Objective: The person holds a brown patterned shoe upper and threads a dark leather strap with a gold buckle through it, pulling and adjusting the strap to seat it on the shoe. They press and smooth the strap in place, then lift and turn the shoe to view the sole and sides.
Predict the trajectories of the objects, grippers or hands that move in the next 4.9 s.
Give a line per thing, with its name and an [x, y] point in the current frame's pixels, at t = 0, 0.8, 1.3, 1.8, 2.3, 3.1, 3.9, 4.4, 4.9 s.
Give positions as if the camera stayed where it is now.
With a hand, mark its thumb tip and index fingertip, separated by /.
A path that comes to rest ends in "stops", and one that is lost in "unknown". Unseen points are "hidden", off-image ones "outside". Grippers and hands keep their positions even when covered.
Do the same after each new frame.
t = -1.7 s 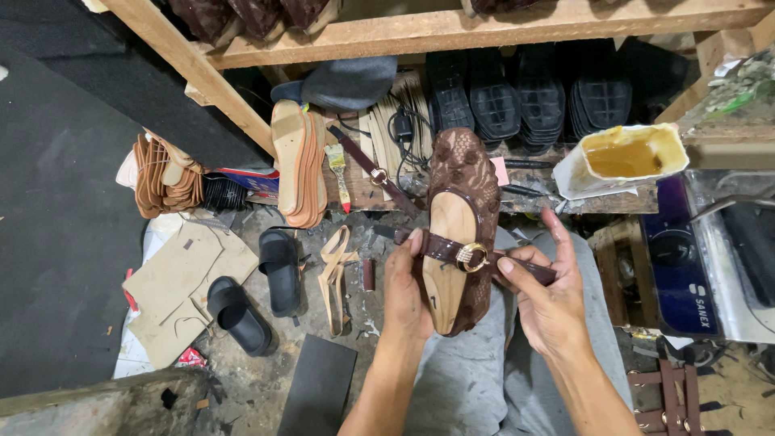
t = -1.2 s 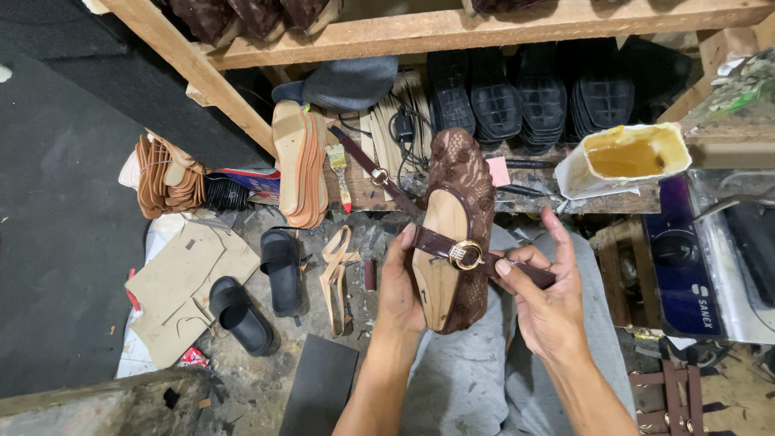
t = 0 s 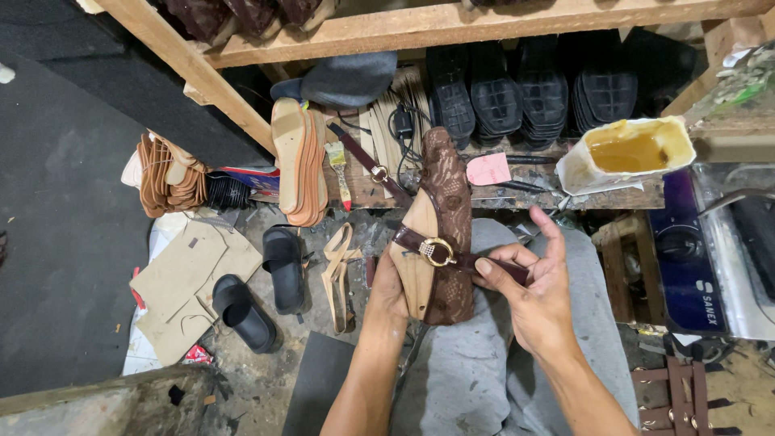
brown lace shoe on a wooden last: [441, 228] [457, 225] [478, 259] [554, 290] [600, 278] stops
dark leather strap with gold buckle: [438, 252] [459, 253] [482, 262] [562, 291] [479, 260] [476, 244] [511, 256] [511, 264] [493, 250]
red-handled scissors: hidden hidden hidden outside outside outside [622, 360] [610, 350] outside
left hand: [405, 231]/[429, 223] [413, 232]/[433, 224] [430, 262]/[458, 264] [486, 263]/[484, 258] [516, 266]/[521, 262] [527, 260]/[513, 237] [580, 276]/[555, 251] [585, 289]/[559, 263] [544, 268]/[539, 249]
right hand: [483, 265]/[531, 212] [509, 266]/[554, 214] [528, 280]/[574, 231] [621, 319]/[711, 289] outside outside [596, 382]/[639, 282] [581, 353]/[617, 298] outside

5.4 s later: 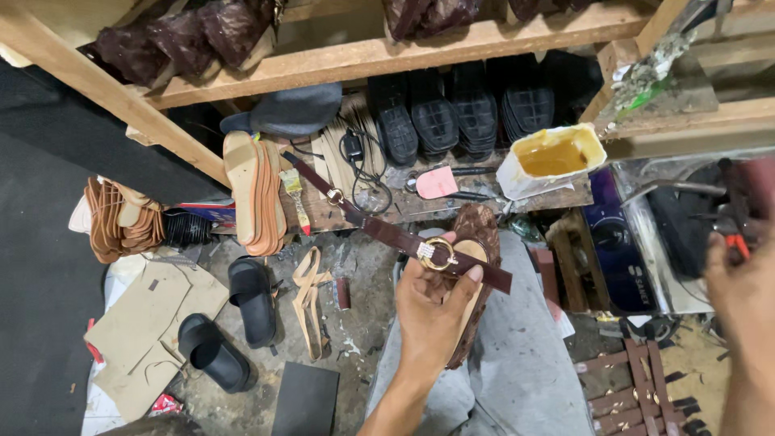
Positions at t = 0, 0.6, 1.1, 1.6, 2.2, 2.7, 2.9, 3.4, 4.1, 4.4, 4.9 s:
brown lace shoe on a wooden last: [473, 279] [467, 288] [430, 370] [422, 407] [422, 407] [461, 413] [491, 431] outside outside outside outside
dark leather strap with gold buckle: [434, 253] [502, 253] [462, 348] [440, 409] outside outside outside outside outside outside outside
red-handled scissors: [734, 230] [743, 254] stops
left hand: [475, 273]/[452, 240] [483, 308]/[442, 251] [442, 422]/[399, 360] [385, 406]/[389, 395] [351, 431]/[350, 435] outside outside outside outside outside/[476, 429] outside/[492, 427]
right hand: [708, 252]/[745, 208] [554, 282]/[576, 214] [522, 367]/[504, 295] [486, 417]/[473, 354] outside/[485, 382] outside/[525, 384] outside/[538, 404] outside/[566, 409] outside/[586, 397] outside/[581, 399] outside/[560, 385]

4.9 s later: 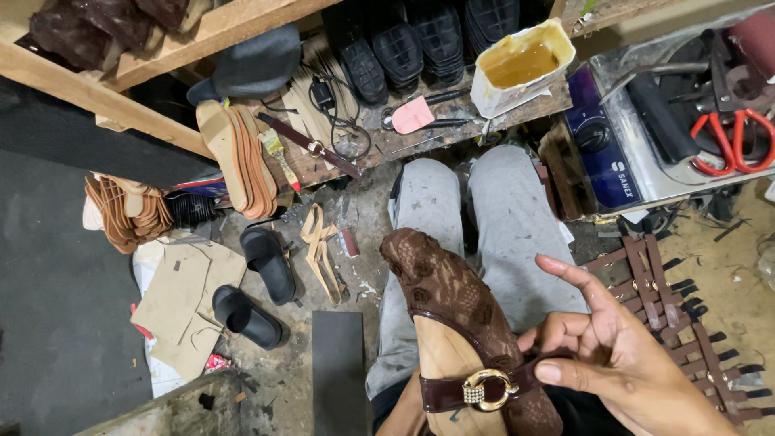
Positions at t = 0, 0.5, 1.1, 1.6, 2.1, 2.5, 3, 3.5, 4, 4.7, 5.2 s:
brown lace shoe on a wooden last: [464, 333] [512, 319] [499, 322] [462, 342] [459, 354] [441, 377] [487, 195] [470, 182] [453, 185] stops
dark leather strap with gold buckle: [481, 391] [531, 391] [523, 390] [495, 406] [488, 418] [525, 401] [394, 225] [445, 196] [445, 203] [441, 173] [437, 169]
left hand: [480, 329]/[489, 321] [461, 360]/[452, 362] [458, 360]/[451, 359] [480, 353]/[491, 343] [489, 347]/[496, 342] [514, 363]/[515, 364] [422, 227]/[416, 221] [436, 215]/[431, 186] [450, 208]/[422, 174] [445, 217]/[420, 175] [447, 215]/[422, 167]
right hand: [543, 371]/[538, 270] [548, 349]/[520, 285] [546, 357]/[519, 285] [539, 375]/[525, 283] [531, 391]/[488, 257] [525, 389]/[441, 274] [623, 204]/[717, 158] [455, 207]/[459, 129] [457, 205]/[463, 136] [452, 170]/[451, 96] [457, 172]/[453, 91]

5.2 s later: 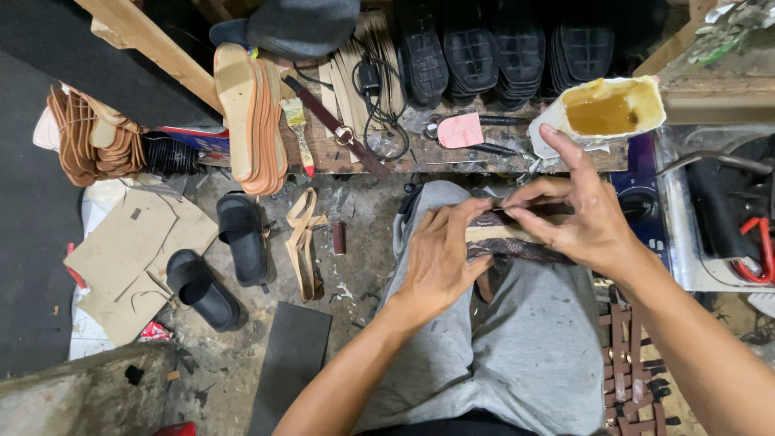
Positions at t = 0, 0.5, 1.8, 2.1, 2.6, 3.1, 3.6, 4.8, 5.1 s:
brown lace shoe on a wooden last: [509, 235] [507, 232] [510, 223] [520, 225] [511, 227] [511, 226] [512, 226] [531, 208] [524, 239]
dark leather strap with gold buckle: [496, 210] [497, 209] [501, 217] [501, 219] [501, 222] [501, 222] [502, 220] [464, 217] [522, 279]
left hand: [489, 261]/[482, 203] [487, 262]/[482, 200] [493, 251]/[494, 189] [494, 252]/[499, 214] [494, 256]/[500, 220] [490, 254]/[498, 221] [493, 261]/[498, 220] [462, 218]/[458, 221] [463, 271]/[495, 262]
right hand: [515, 218]/[548, 129] [518, 209]/[551, 125] [523, 239]/[561, 177] [510, 256]/[531, 191] [514, 229]/[538, 162] [505, 232]/[520, 159] [513, 239]/[545, 168] [581, 218]/[651, 161] [605, 251]/[638, 176]

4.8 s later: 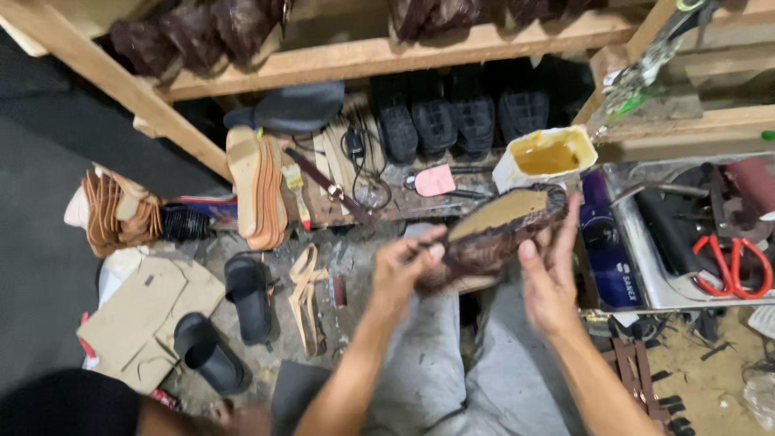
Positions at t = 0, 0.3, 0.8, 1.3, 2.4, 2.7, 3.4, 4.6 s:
brown lace shoe on a wooden last: [490, 239] [486, 264] [461, 273] [468, 278] [556, 278] [563, 284] [570, 276] [564, 287]
dark leather strap with gold buckle: [438, 252] [495, 304] [475, 312] [481, 315] [527, 320] [540, 326] [535, 341] [538, 350]
left hand: [436, 252]/[434, 256] [442, 301]/[470, 291] [446, 306]/[486, 296] [449, 310]/[492, 303] [508, 325]/[502, 313] [512, 332]/[504, 327] [521, 359]/[499, 354] [524, 354]/[493, 285]
right hand: [526, 241]/[578, 191] [540, 263]/[564, 203] [537, 312]/[573, 254] [554, 324]/[590, 262] [590, 313]/[588, 256] [592, 303]/[569, 275] [599, 311]/[577, 269] [577, 307]/[521, 284]

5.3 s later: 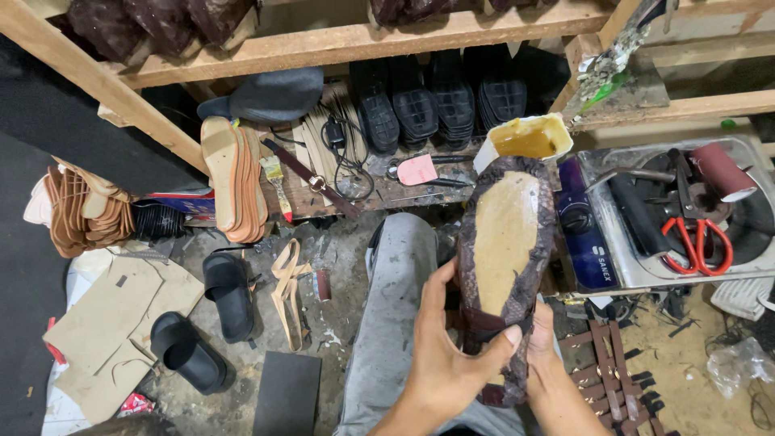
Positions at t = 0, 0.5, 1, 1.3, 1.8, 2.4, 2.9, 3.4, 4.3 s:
brown lace shoe on a wooden last: [506, 272] [485, 251] [500, 244] [490, 245] [449, 231] [460, 230] [502, 241] [519, 244] [557, 252]
dark leather strap with gold buckle: [494, 325] [503, 284] [512, 273] [504, 274] [461, 273] [467, 274] [509, 276] [515, 293] [516, 313]
left hand: [518, 328]/[465, 250] [439, 276]/[436, 233] [459, 293]/[455, 300] [442, 287]/[439, 295] [425, 268]/[418, 273] [429, 262]/[421, 268] [447, 282]/[446, 290] [467, 295]/[468, 284] [522, 323]/[485, 258]
right hand: [520, 288]/[490, 271] [513, 265]/[547, 205] [519, 269]/[595, 210] [504, 281]/[583, 206] [436, 318]/[576, 255] [432, 324]/[572, 258] [520, 279]/[554, 229] [545, 301]/[538, 226] [595, 301]/[520, 246]

